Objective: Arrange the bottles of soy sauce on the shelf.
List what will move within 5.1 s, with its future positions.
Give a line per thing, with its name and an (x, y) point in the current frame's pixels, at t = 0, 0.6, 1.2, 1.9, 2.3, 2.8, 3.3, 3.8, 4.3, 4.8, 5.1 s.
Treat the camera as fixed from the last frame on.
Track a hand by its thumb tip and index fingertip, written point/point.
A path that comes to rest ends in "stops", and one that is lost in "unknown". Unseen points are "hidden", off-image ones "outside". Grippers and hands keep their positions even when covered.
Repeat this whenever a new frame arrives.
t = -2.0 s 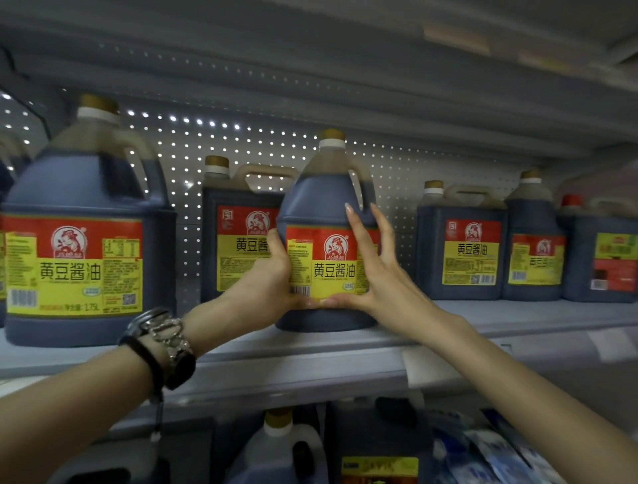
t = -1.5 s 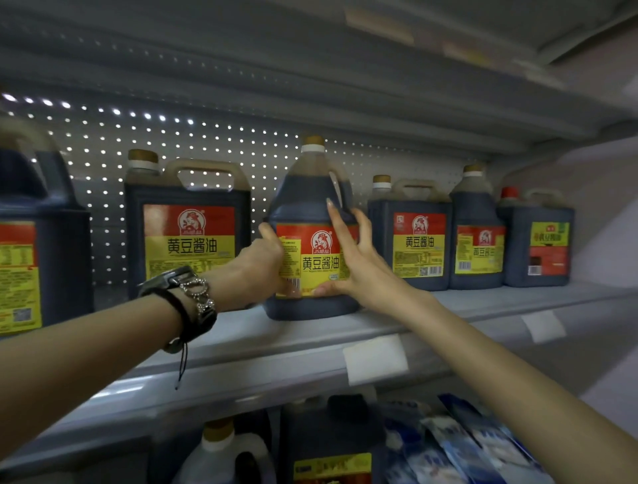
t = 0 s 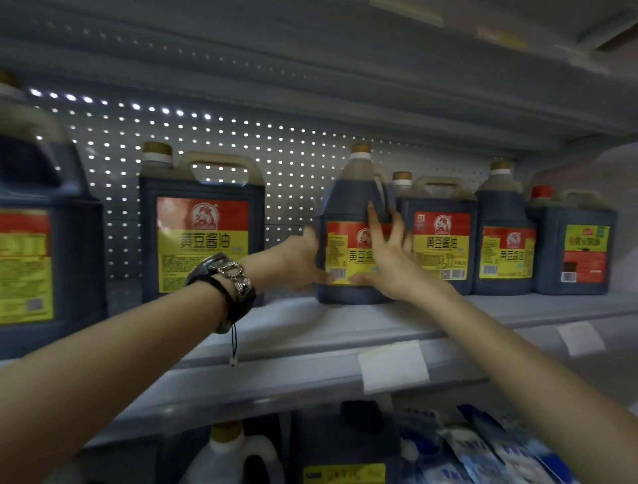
square gold-capped soy sauce jug: (202, 232) (202, 232) (220, 235) (262, 234) (269, 234) stops
tapered gold-capped soy sauce jug: (42, 239) (42, 239) (42, 239) (42, 239) (42, 239) (42, 239) (42, 239) (54, 234) (111, 236) (169, 234) (182, 233)
left hand: (328, 277)/(309, 240) (218, 268)/(165, 198) (197, 276)/(137, 226) (230, 280)/(198, 232) (233, 279)/(205, 232) (136, 276)/(146, 214) outside outside (11, 310)/outside (99, 294)/(82, 247) (113, 291)/(95, 246)
right hand: (347, 275)/(369, 199) (235, 279)/(238, 198) (214, 291)/(230, 189) (273, 292)/(271, 222) (280, 287)/(275, 237) (217, 271)/(214, 237) outside/(6, 193) outside (16, 323)/(18, 177) (110, 297)/(106, 186) (118, 293)/(118, 186)

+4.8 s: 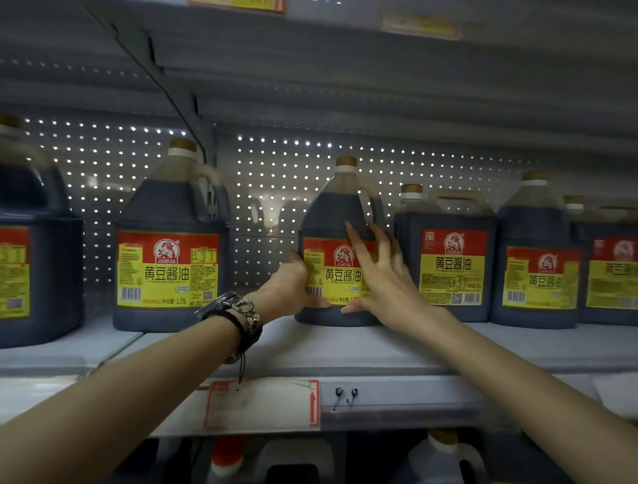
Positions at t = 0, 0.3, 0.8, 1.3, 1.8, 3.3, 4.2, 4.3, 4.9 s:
tapered gold-capped soy sauce jug: (172, 250) (172, 250) (172, 250) (183, 246) (190, 245) (248, 244) (255, 248) stops
tapered gold-capped soy sauce jug: (30, 250) (30, 250) (30, 250) (30, 250) (30, 250) (30, 250) (30, 250) (30, 246) (44, 245)
left hand: (325, 303)/(301, 263) (332, 300)/(308, 262) (252, 278)/(249, 278) (173, 312)/(117, 227) (175, 315)/(134, 257) (118, 304)/(102, 321) outside outside outside
right hand: (340, 306)/(350, 218) (344, 303)/(358, 218) (287, 302)/(283, 260) (192, 313)/(176, 225) (189, 319)/(175, 216) (189, 311)/(195, 243) outside/(11, 214) outside/(3, 212) outside

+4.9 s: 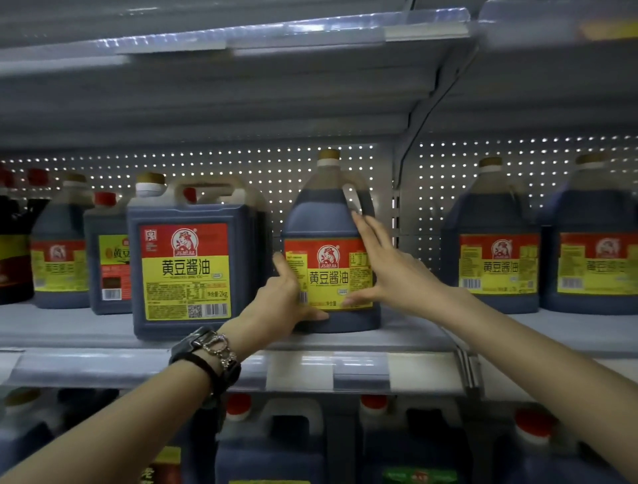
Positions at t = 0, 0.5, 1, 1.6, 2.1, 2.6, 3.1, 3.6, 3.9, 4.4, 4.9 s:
tapered gold-capped soy sauce jug: (329, 251) (360, 251) (380, 249) (403, 247) (408, 248) stops
square gold-capped soy sauce jug: (191, 264) (191, 264) (191, 264) (191, 264) (191, 264) (191, 264) (199, 261) (201, 262) (249, 261) (303, 261) (317, 258)
left hand: (327, 313)/(284, 255) (354, 308)/(321, 256) (374, 306)/(344, 258) (396, 299)/(359, 247) (386, 290)/(367, 268) (251, 287)/(243, 256) (189, 312)/(146, 259) (181, 330)/(149, 258) (223, 330)/(197, 255) (272, 322)/(249, 251) (288, 319)/(263, 250)
right hand: (340, 304)/(351, 208) (375, 296)/(384, 213) (396, 289)/(406, 211) (420, 284)/(430, 209) (413, 278)/(423, 223) (291, 284)/(295, 229) (214, 306)/(205, 215) (212, 308)/(235, 200) (258, 307)/(288, 199) (315, 306)/(347, 199) (335, 318)/(357, 208)

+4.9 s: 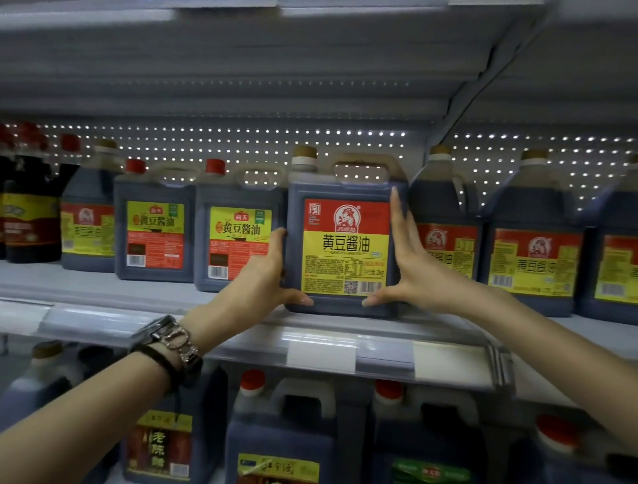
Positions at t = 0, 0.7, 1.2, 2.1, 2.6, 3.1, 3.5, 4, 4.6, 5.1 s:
left hand: (311, 298)/(291, 226) (311, 290)/(293, 227) (311, 291)/(291, 238) (314, 291)/(294, 254) (312, 290)/(293, 254) (309, 283)/(292, 246) (306, 271)/(300, 259) (243, 263)/(238, 264) (200, 270)/(176, 265) (210, 284)/(192, 271)
right hand: (361, 301)/(395, 188) (359, 306)/(384, 211) (360, 305)/(373, 215) (359, 303)/(368, 210) (361, 300)/(366, 214) (363, 292)/(367, 213) (369, 296)/(366, 225) (318, 278)/(303, 266) (249, 278)/(233, 212) (251, 290)/(225, 230)

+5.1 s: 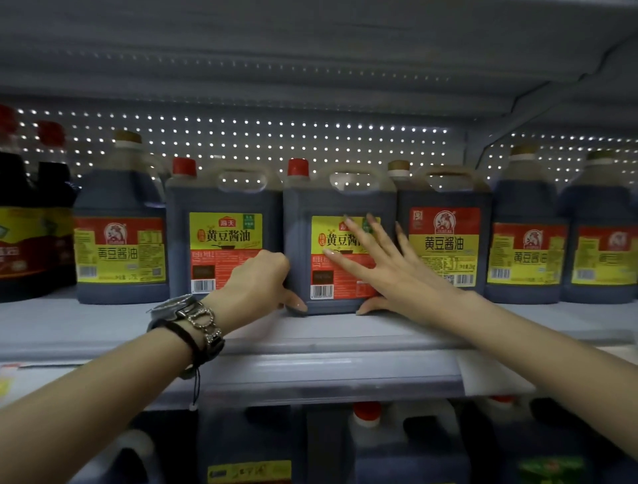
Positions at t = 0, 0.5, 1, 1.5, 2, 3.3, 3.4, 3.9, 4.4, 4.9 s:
left hand: (304, 307)/(283, 294) (296, 296)/(286, 293) (264, 287)/(238, 293) (194, 289)/(164, 294) (195, 285)/(166, 286) (195, 287)/(166, 296) (196, 286)/(167, 297) (230, 261)/(213, 272) (279, 353)/(265, 356) outside
right hand: (355, 309)/(328, 243) (351, 303)/(324, 251) (333, 280)/(314, 260) (232, 286)/(195, 236) (231, 292)/(194, 243) (338, 299)/(310, 230) (339, 298)/(309, 231) (338, 279)/(318, 236) (408, 386)/(391, 371) outside

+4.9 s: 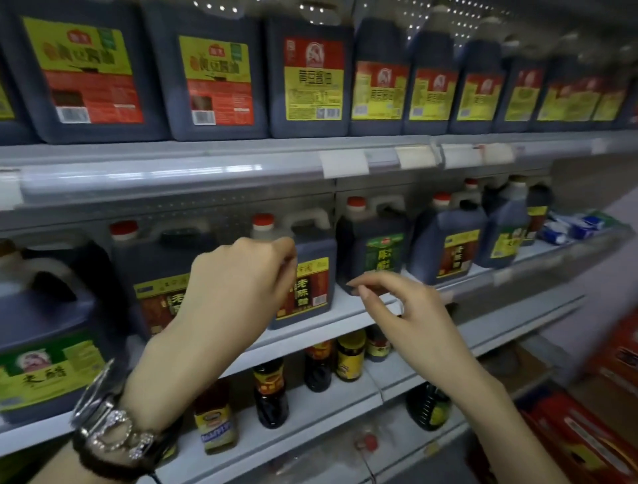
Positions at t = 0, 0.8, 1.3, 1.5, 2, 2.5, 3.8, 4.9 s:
red-capped dark vinegar jug: (536, 212) (536, 212) (536, 212) (536, 212) (536, 212) (536, 212) (519, 212) (535, 211)
left hand: (298, 246)/(294, 249) outside/(630, 278) (626, 215)/(611, 218) (586, 211)/(576, 216) (552, 205)/(539, 210) (562, 207)/(549, 212) (563, 208)/(550, 198) (534, 200)/(543, 175)
right hand: (360, 287)/(346, 286) outside (626, 241)/(606, 239) (579, 230)/(565, 229) (565, 223)/(556, 221) (576, 217)/(564, 216) (540, 188)/(526, 174) (543, 189)/(535, 175)

